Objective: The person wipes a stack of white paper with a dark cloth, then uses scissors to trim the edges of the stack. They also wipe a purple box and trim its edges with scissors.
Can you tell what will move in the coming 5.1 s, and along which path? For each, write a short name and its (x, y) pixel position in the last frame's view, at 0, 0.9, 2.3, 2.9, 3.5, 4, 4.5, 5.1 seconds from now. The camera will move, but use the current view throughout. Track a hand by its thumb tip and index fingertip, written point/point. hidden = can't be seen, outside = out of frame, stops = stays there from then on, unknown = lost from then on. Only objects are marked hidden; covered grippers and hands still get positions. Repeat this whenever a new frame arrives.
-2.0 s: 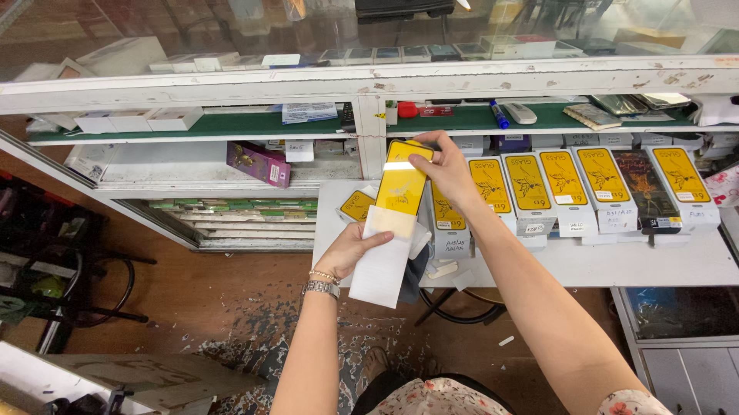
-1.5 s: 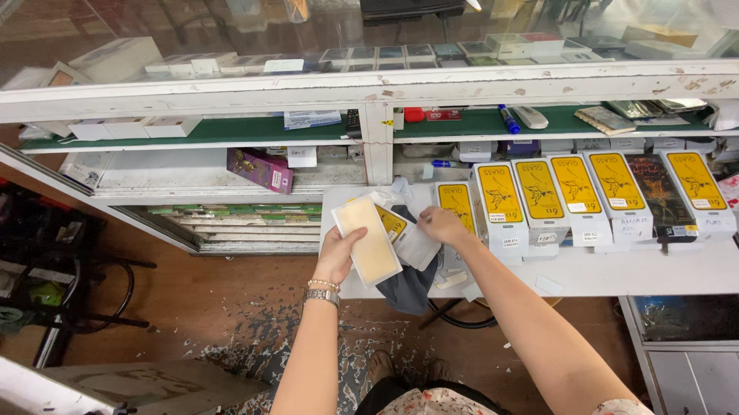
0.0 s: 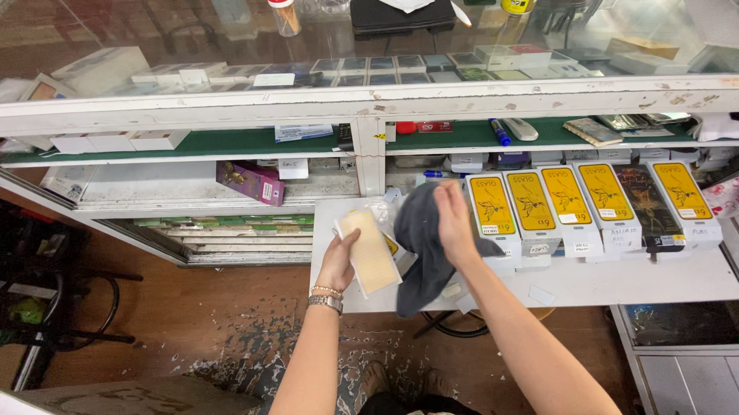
stack of white paper sleeves with yellow inserts: (368, 250) (405, 276) (392, 247) (386, 258) (377, 253) (386, 269) (473, 233) (454, 245)
dark gray cloth: (425, 246) (440, 267) (446, 285) (435, 296) (432, 286) (442, 289) (477, 293) (481, 297)
yellow screen protector pack in clear wrapper: (388, 242) (388, 242) (388, 242) (388, 242) (388, 242) (388, 242) (388, 242) (418, 252)
left hand: (357, 229)/(362, 224) (396, 261)/(404, 240) (390, 233)/(397, 232) (385, 234)/(389, 231) (376, 231)/(382, 229) (393, 232)/(393, 228) (401, 283)/(397, 298) (375, 232)/(380, 234)
right hand: (434, 190)/(431, 193) (410, 207)/(407, 203) (438, 221)/(431, 212) (399, 238)/(386, 220) (410, 225)/(401, 211) (411, 237)/(410, 212) (503, 248)/(504, 237) (491, 244)/(487, 245)

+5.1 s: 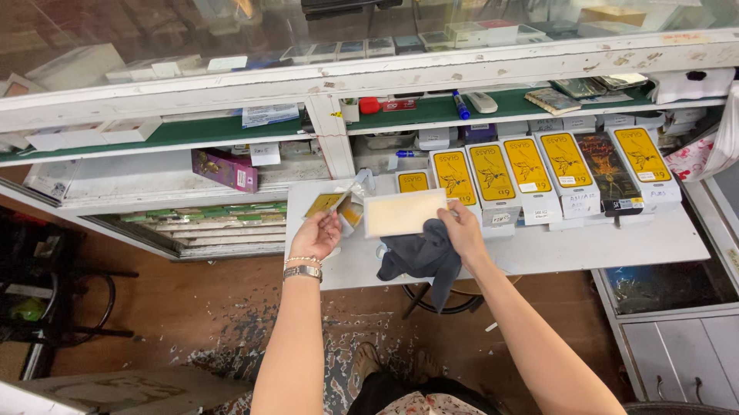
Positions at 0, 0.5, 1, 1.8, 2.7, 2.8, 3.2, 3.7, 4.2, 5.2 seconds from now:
stack of white paper sleeves with yellow inserts: (405, 213) (384, 204) (365, 207) (360, 224) (372, 214) (375, 214) (385, 200) (405, 172) (353, 187) (334, 221)
dark gray cloth: (423, 258) (404, 251) (380, 263) (367, 273) (365, 266) (370, 265) (384, 263) (397, 254) (383, 258) (346, 243)
yellow screen protector pack in clear wrapper: (329, 206) (318, 194) (315, 195) (283, 184) (284, 120) (290, 127) (260, 115) (304, 164) hidden hidden
left hand: (329, 206)/(334, 207) (319, 203)/(328, 204) (335, 207)/(341, 210) (314, 207)/(328, 222) (326, 174)/(298, 149) (320, 174)/(295, 155) (278, 155)/(272, 152) (318, 189)/(303, 197) (325, 171)/(334, 170) (311, 197)/(339, 195)
right hand: (439, 210)/(437, 212) (413, 204)/(417, 196) (367, 213)/(371, 208) (347, 218)/(349, 227) (361, 200)/(344, 201) (362, 198)/(346, 203) (394, 211)/(383, 217) (420, 199)/(412, 208) (375, 207)/(378, 211) (321, 218)/(322, 204)

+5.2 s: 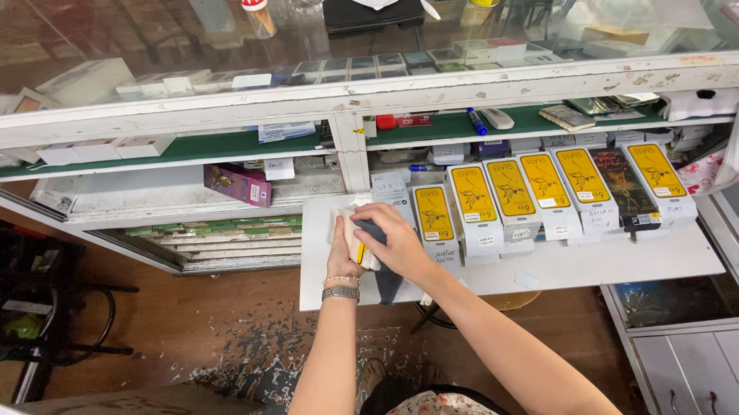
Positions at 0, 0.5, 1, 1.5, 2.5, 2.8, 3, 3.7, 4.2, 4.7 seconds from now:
stack of white paper sleeves with yellow inserts: (359, 237) (344, 238) (338, 232) (335, 222) (351, 219) (363, 232) (358, 238) (355, 236) (361, 225) (357, 238)
dark gray cloth: (385, 263) (383, 272) (376, 274) (397, 244) (378, 268) (395, 271) (399, 272) (391, 267) (377, 293) (385, 292)
left hand: (337, 214)/(364, 212) (327, 218)/(353, 215) (319, 216)/(345, 210) (307, 214)/(336, 200) (333, 215)/(334, 205) (306, 224)/(333, 222) (327, 231)/(343, 227) (338, 253)/(341, 242) (347, 246)/(346, 230) (360, 249)/(352, 222)
right hand: (359, 237)/(359, 223) (369, 213)/(363, 204) (372, 210)/(366, 198) (367, 268)/(351, 246) (382, 224)/(389, 212) (391, 215)/(401, 199) (374, 220)/(393, 193) (368, 217)/(379, 198) (363, 234)/(369, 214) (367, 260)/(374, 228)

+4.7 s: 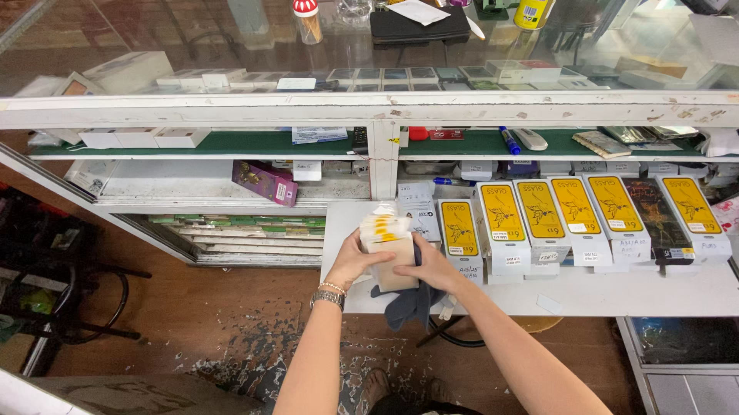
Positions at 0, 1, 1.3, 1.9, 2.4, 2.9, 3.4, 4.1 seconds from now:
stack of white paper sleeves with yellow inserts: (389, 247) (386, 254) (382, 259) (375, 257) (388, 254) (374, 260) (382, 257) (392, 255)
dark gray cloth: (412, 303) (410, 273) (409, 278) (406, 279) (415, 277) (408, 283) (406, 284) (413, 285)
left hand: (393, 257)/(385, 230) (395, 267)/(379, 250) (393, 271)/(378, 254) (387, 274)/(375, 252) (395, 267)/(376, 253) (393, 268)/(376, 252) (396, 268)/(375, 254) (377, 244)/(386, 243)
right hand: (397, 269)/(405, 238) (406, 233)/(409, 224) (404, 239)/(411, 230) (398, 239)/(400, 228) (406, 233)/(406, 226) (382, 261)/(379, 249) (396, 241)/(405, 231) (409, 252)/(408, 237)

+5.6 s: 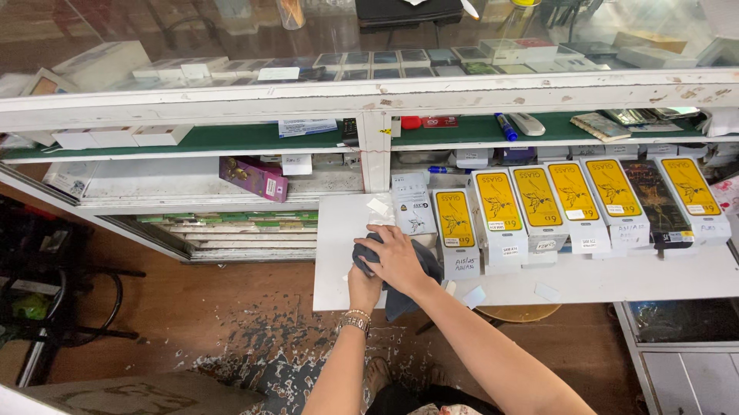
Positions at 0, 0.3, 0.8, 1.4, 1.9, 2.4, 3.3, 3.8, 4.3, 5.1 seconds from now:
stack of white paper sleeves with yellow inserts: hidden (381, 253) (378, 254) (379, 253) (375, 247) (375, 266) (333, 247) (360, 253) (390, 256) (366, 262)
dark gray cloth: (404, 277) (408, 273) (403, 276) (411, 278) (416, 277) (410, 286) (413, 293) (416, 279) (413, 313) (413, 308)
left hand: (385, 266)/(378, 255) (391, 264)/(377, 250) (390, 267)/(377, 253) (399, 259)/(381, 238) (387, 257)/(371, 247) (340, 235)/(365, 228) (311, 223)/(304, 221) (336, 224)/(342, 219) (373, 222)/(364, 222) (350, 242)/(367, 230)
right hand: (364, 261)/(358, 245) (394, 224)/(394, 211) (389, 227)/(388, 214) (392, 229)/(393, 218) (410, 233)/(416, 218) (368, 233)/(356, 210) (416, 262)/(411, 243) (427, 235)/(415, 223) (405, 249)/(398, 237) (385, 260)/(386, 251)

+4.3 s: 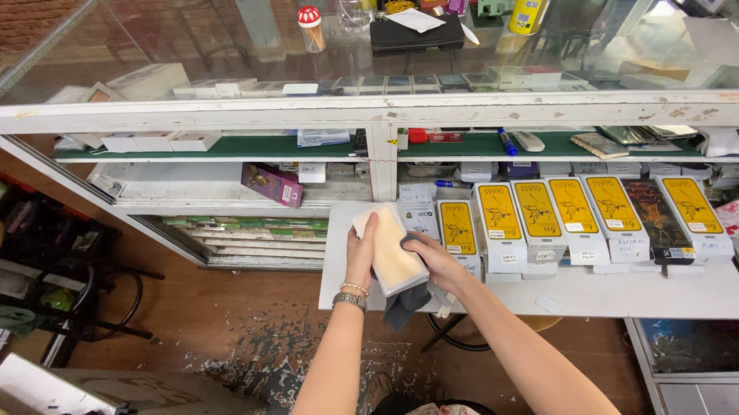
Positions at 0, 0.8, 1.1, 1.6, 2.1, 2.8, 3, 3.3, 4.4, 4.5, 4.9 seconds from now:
stack of white paper sleeves with yellow inserts: (389, 250) (368, 255) (354, 246) (377, 235) (357, 242) (311, 253) (318, 246) (337, 245) (381, 272) (378, 271) (350, 250)
dark gray cloth: (406, 300) (405, 292) (414, 278) (400, 298) (400, 298) (379, 268) (381, 278) (350, 229) (401, 253) (395, 250) (391, 259)
left hand: (375, 216)/(368, 220) (353, 234)/(370, 227) (336, 226)/(358, 217) (369, 204)/(340, 218) (323, 226)/(360, 208) (284, 236)/(316, 222) (305, 227)/(329, 223) (329, 225)/(342, 225) (399, 271)/(385, 227) (393, 270)/(381, 225) (329, 232)/(362, 220)
right hand: (403, 242)/(398, 233) (384, 250)/(385, 242) (427, 234)/(431, 230) (384, 254)/(393, 227) (382, 252)/(367, 256) (373, 286)/(377, 258) (374, 255)/(376, 246) (356, 247)/(356, 233) (385, 215)/(385, 219) (384, 208)/(379, 212) (376, 248)/(362, 246)

